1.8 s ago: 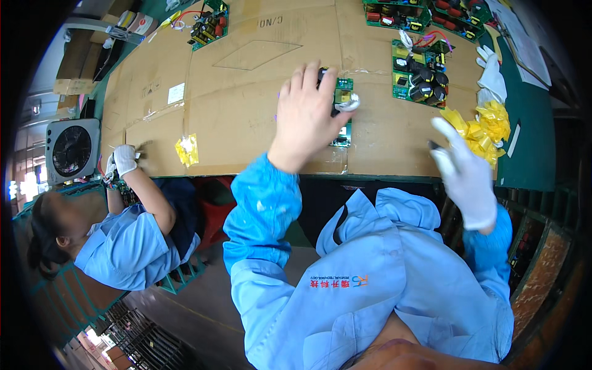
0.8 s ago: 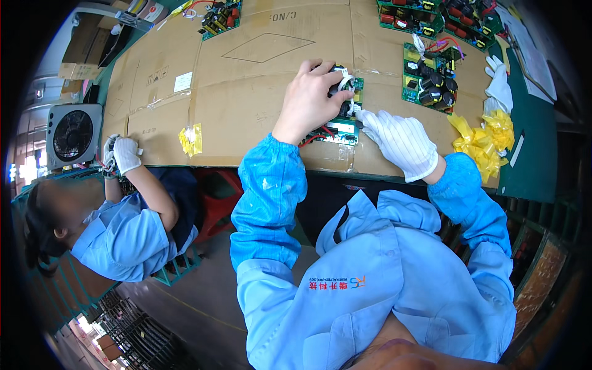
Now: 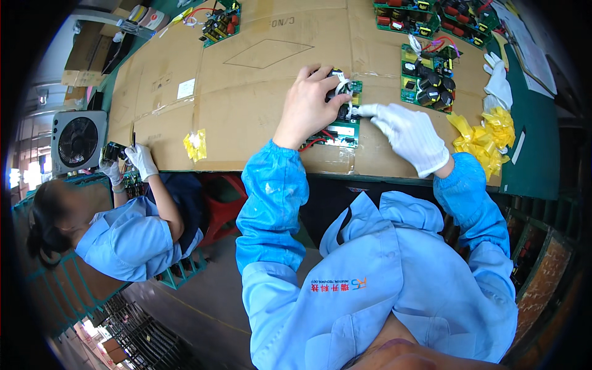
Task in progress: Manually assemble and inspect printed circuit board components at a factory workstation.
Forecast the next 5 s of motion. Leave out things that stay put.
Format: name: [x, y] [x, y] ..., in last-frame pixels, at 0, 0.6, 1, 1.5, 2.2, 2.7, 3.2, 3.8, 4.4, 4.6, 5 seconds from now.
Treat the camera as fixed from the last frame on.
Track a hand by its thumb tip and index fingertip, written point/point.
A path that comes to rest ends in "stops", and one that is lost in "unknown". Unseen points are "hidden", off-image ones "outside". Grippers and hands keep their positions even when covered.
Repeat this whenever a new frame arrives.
square green circuit board with black capacitors: [333, 111] [335, 111] [335, 111] [334, 110] [333, 110] [329, 110] [327, 108] [325, 104] outside outside [291, 6]
small dark metal hand tool: [364, 117] [365, 109] [359, 109] [366, 96] hidden hidden [445, 147] [401, 150] [395, 153] stops
left hand: [346, 97]/[343, 79] [343, 97]/[343, 79] [342, 98]/[343, 81] [338, 96]/[342, 77] [342, 96]/[343, 78] [292, 87]/[297, 78] [347, 136]/[346, 111] [351, 104]/[354, 83] outside outside [302, 22]/[315, 9]
right hand: [376, 122]/[364, 112] [368, 114]/[361, 100] [371, 116]/[361, 101] [380, 100]/[362, 85] [384, 103]/[363, 88] [488, 176]/[493, 153] [446, 156]/[448, 128] [403, 159]/[405, 134] [396, 162]/[402, 135] stops

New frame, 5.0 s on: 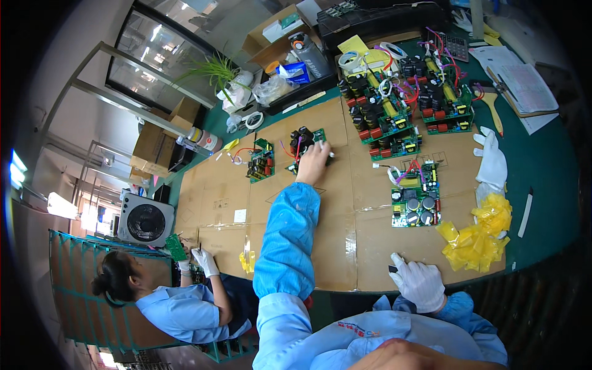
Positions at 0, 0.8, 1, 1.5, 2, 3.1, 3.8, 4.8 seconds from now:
square green circuit board with black capacitors: [307, 148] [293, 152] stops
square green circuit board with black capacitors: [415, 196] [416, 185] [412, 187] [340, 256] [307, 246] [311, 248] [313, 247] [320, 244]
small dark metal hand tool: [393, 269] [392, 279] [396, 285] [398, 268] [384, 264] [330, 220] [357, 246] [346, 259]
left hand: [320, 159]/[326, 146] [437, 213]/[434, 193] [437, 209]/[428, 196] [327, 276]/[332, 264] [299, 235]/[299, 229] [333, 271]/[326, 260] [332, 269]/[330, 263] [342, 275]/[339, 271]
right hand: [394, 275]/[397, 255] [394, 284]/[392, 266] [398, 288]/[392, 272] [393, 269]/[387, 253] [379, 267]/[373, 251] [339, 218]/[335, 221] [359, 252]/[359, 240] [356, 260]/[341, 252]

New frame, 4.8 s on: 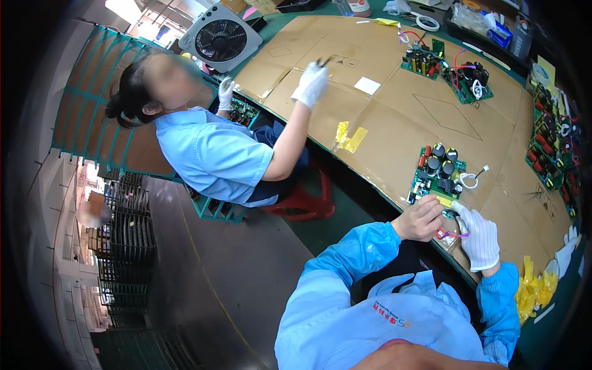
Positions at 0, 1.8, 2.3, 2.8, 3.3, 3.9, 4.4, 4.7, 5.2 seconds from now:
small dark metal hand tool: [454, 215] [527, 248] [482, 231] [483, 232] [483, 225] [462, 198] [459, 199] hidden hidden
left hand: [436, 225]/[439, 219] [431, 211]/[434, 206] [408, 184]/[422, 172] [456, 188]/[455, 166] [458, 183]/[455, 163] [463, 170]/[456, 158] [453, 158]/[459, 152] stops
right hand: [461, 223]/[457, 205] [527, 255]/[541, 234] [482, 237]/[491, 215] [481, 236]/[491, 215] [480, 233]/[487, 223] [462, 205]/[464, 194] [460, 205]/[461, 195] [461, 201]/[460, 187] [462, 201]/[458, 189]

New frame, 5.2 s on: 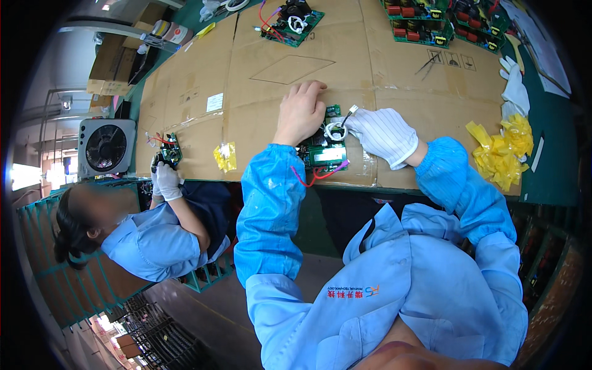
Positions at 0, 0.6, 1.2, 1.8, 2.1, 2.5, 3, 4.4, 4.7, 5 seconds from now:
square green circuit board with black capacitors: [321, 138] [324, 140] [323, 140] [323, 139] [322, 141] [316, 139] [307, 111] [220, 46] [216, 55] [213, 57]
small dark metal hand tool: hidden hidden [348, 153] [347, 151] [396, 148] [451, 147] [392, 160] stops
left hand: [317, 102]/[322, 88] [317, 96]/[318, 82] [316, 92]/[315, 87] [317, 93]/[317, 91] [317, 90]/[315, 89] [293, 92]/[288, 79] [295, 101]/[289, 91] outside [231, 44]/[215, 42] [215, 62]/[206, 60]
right hand: [356, 130]/[344, 123] [506, 146]/[501, 126] [358, 156]/[346, 146] [363, 151]/[345, 143] [495, 150]/[490, 132] [454, 155]/[452, 125] [396, 168]/[392, 142] stops

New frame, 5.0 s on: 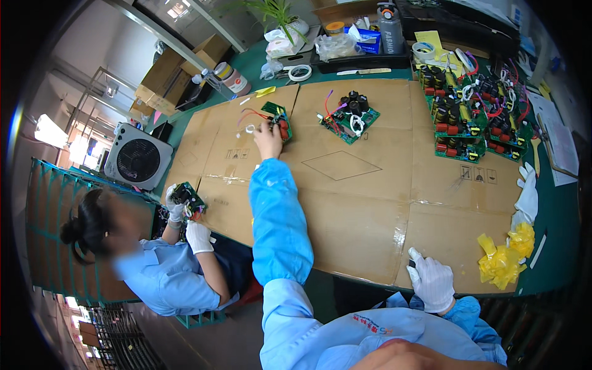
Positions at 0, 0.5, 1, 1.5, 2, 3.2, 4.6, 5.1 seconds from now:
large rectangular green circuit board: [454, 105] [454, 105] [454, 105] [454, 105] [446, 100] [379, 219] [375, 222] [373, 223]
small dark metal hand tool: [412, 264] [413, 261] [412, 261] [411, 262] [404, 259] [363, 279] [404, 240] [403, 241]
left hand: [275, 127]/[267, 122] [245, 145]/[257, 128] [265, 121]/[265, 113] [340, 108]/[331, 92] [437, 94]/[434, 92] [340, 239]/[360, 229] [338, 249]/[352, 229] [338, 250]/[353, 233]
right hand: [411, 270]/[415, 250] [414, 267]/[417, 248] [411, 268]/[416, 249] [409, 269]/[415, 252] [403, 267]/[413, 249] [369, 286]/[364, 270] [409, 245]/[403, 232] [407, 246]/[401, 234]

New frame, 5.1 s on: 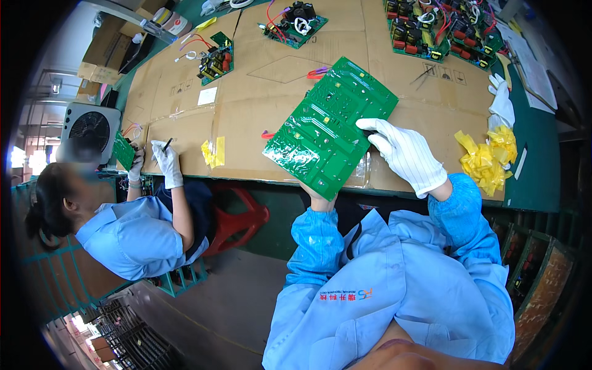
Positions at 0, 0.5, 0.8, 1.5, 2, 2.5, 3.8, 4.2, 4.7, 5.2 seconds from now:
small dark metal hand tool: [368, 133] [368, 132] [381, 114] [334, 125] [348, 86] [346, 90] [307, 139] [371, 75] [374, 86] hidden
right hand: [374, 139]/[364, 126] [372, 139]/[365, 125] [375, 121]/[363, 110] [342, 132]/[329, 119] [354, 90]/[342, 80] [350, 96]/[339, 83] [317, 146]/[301, 135] [379, 82]/[369, 70] [378, 90]/[368, 78] [389, 79]/[379, 69]

